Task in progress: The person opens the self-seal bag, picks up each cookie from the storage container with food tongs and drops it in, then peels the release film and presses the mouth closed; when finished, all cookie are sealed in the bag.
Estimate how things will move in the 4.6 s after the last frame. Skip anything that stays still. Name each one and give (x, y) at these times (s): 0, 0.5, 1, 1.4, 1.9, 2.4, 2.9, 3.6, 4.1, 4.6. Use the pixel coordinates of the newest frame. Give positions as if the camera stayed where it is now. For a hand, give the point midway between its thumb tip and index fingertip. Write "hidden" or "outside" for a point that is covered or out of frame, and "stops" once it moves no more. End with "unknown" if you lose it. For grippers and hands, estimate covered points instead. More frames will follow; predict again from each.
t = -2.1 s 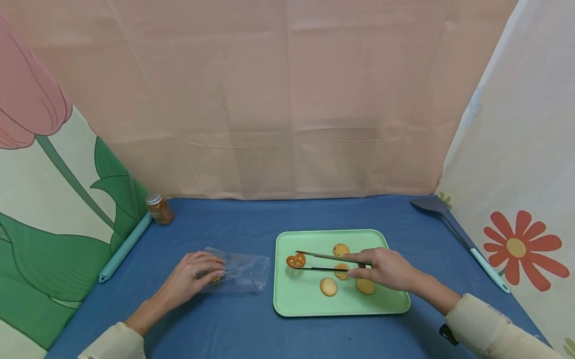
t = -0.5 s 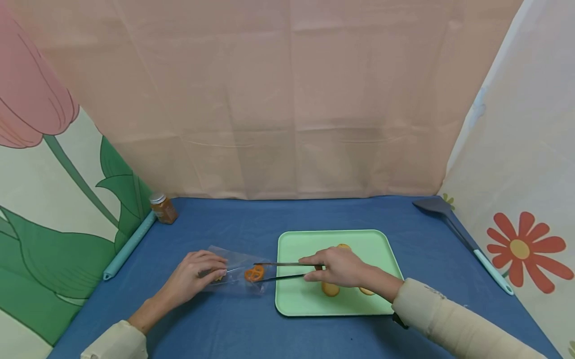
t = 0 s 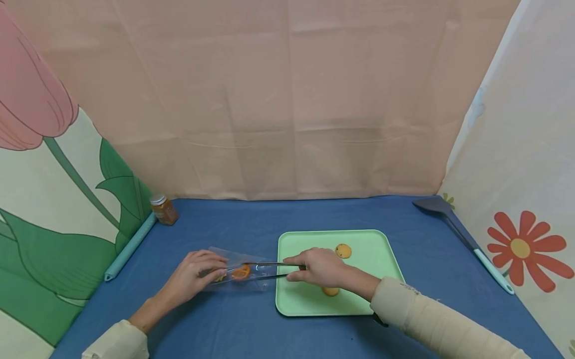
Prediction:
metal food tongs: (274, 270) (264, 268) (256, 266) (254, 267) (253, 266) (260, 267) (284, 269) (304, 272) (331, 271) (349, 276)
brown pretzel-shaped cookie: (241, 271) (234, 267) (229, 262) stops
right hand: (281, 272) (270, 270) (261, 269) (259, 269) (257, 268) (267, 270) (289, 272) (312, 276) (340, 276) (357, 281)

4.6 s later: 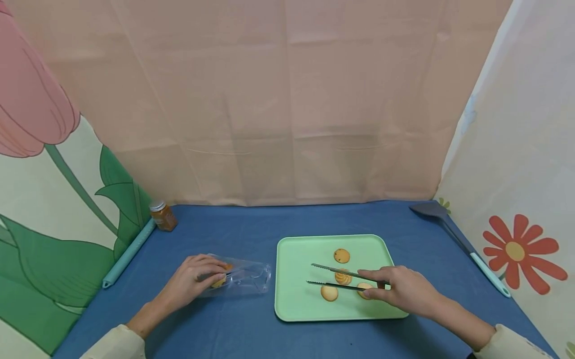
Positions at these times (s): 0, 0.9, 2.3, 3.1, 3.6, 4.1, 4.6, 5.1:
metal food tongs: (348, 279) (363, 292) (366, 293) (362, 289) (355, 279) (339, 274) (325, 271) (311, 273)
plain pale round cookie: (330, 292) (330, 292) (329, 290) (326, 285) (319, 274) (303, 271) (290, 269) (276, 273)
right hand: (356, 284) (370, 295) (374, 296) (372, 292) (364, 282) (348, 278) (334, 274) (320, 276)

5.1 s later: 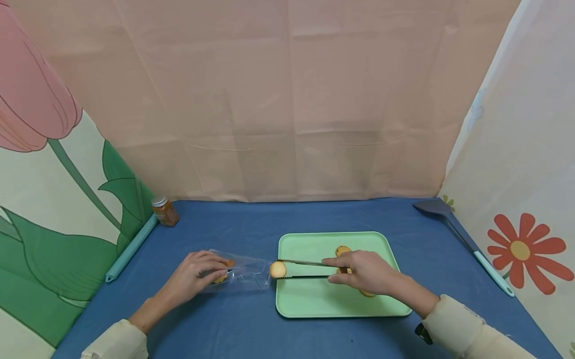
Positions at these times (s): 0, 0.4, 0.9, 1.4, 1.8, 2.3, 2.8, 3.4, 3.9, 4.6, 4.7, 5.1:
metal food tongs: (313, 270) (303, 273) (290, 272) (276, 274) (264, 274) (256, 275) (252, 274) (248, 274) (248, 276) (255, 277) (259, 278) (284, 280)
plain pale round cookie: (278, 270) (268, 274) (256, 274) (242, 277) (230, 279) (222, 279) (217, 279) (215, 280) stops
right hand: (322, 274) (311, 275) (298, 274) (283, 276) (269, 277) (260, 277) (254, 276) (252, 277) (251, 278) (260, 277) (264, 278) (293, 282)

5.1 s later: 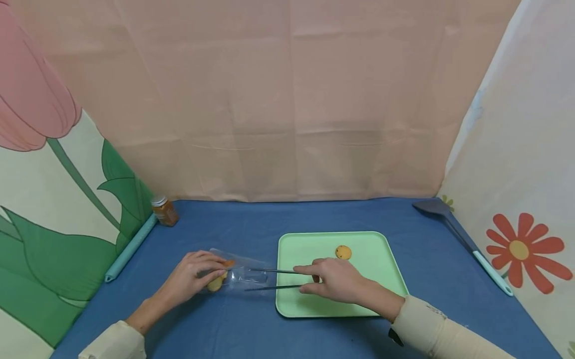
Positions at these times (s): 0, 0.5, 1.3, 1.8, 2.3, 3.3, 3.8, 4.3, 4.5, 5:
metal food tongs: (284, 279) (316, 276) (371, 279) (380, 279) (379, 279) (379, 279) (373, 277) (363, 274) (359, 275) (341, 279)
swirled butter cookie: (345, 272) (345, 272) (345, 272) (345, 272) (345, 272) (344, 271) (337, 270) (327, 268) (323, 270) (306, 275)
right hand: (293, 281) (328, 281) (380, 282) (387, 283) (387, 283) (386, 284) (380, 281) (371, 278) (367, 279) (351, 282)

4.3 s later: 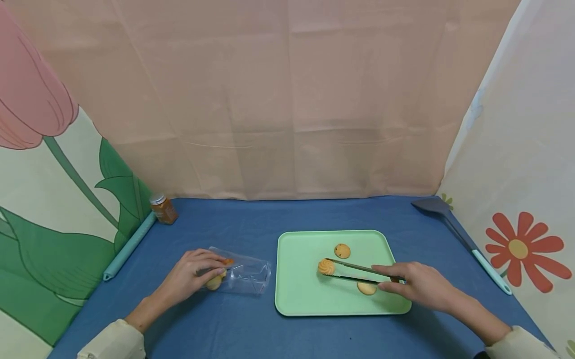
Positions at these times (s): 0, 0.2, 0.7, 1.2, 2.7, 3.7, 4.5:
metal food tongs: (362, 273) (358, 274) (340, 278) (314, 279) (276, 275) (257, 269) (255, 265)
swirled butter cookie: (326, 267) (322, 269) (304, 274) (279, 277) (242, 274) (228, 266) (228, 261)
right hand: (370, 277) (366, 278) (350, 281) (324, 283) (282, 277) (262, 270) (259, 267)

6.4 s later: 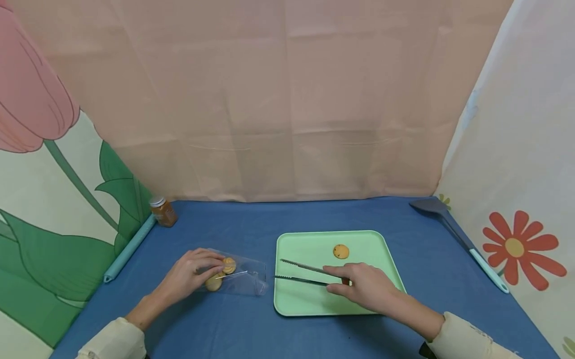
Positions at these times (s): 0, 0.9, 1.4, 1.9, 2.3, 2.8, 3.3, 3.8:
metal food tongs: (313, 275) (371, 259) (373, 258) (374, 258) (374, 258) (369, 259) (355, 264) (333, 271)
chocolate chip cookie: (341, 251) (341, 251) (341, 251) (341, 251) (341, 250) (335, 251) (319, 256) (299, 267)
right hand: (320, 280) (376, 264) (377, 262) (378, 263) (378, 263) (373, 262) (360, 267) (341, 275)

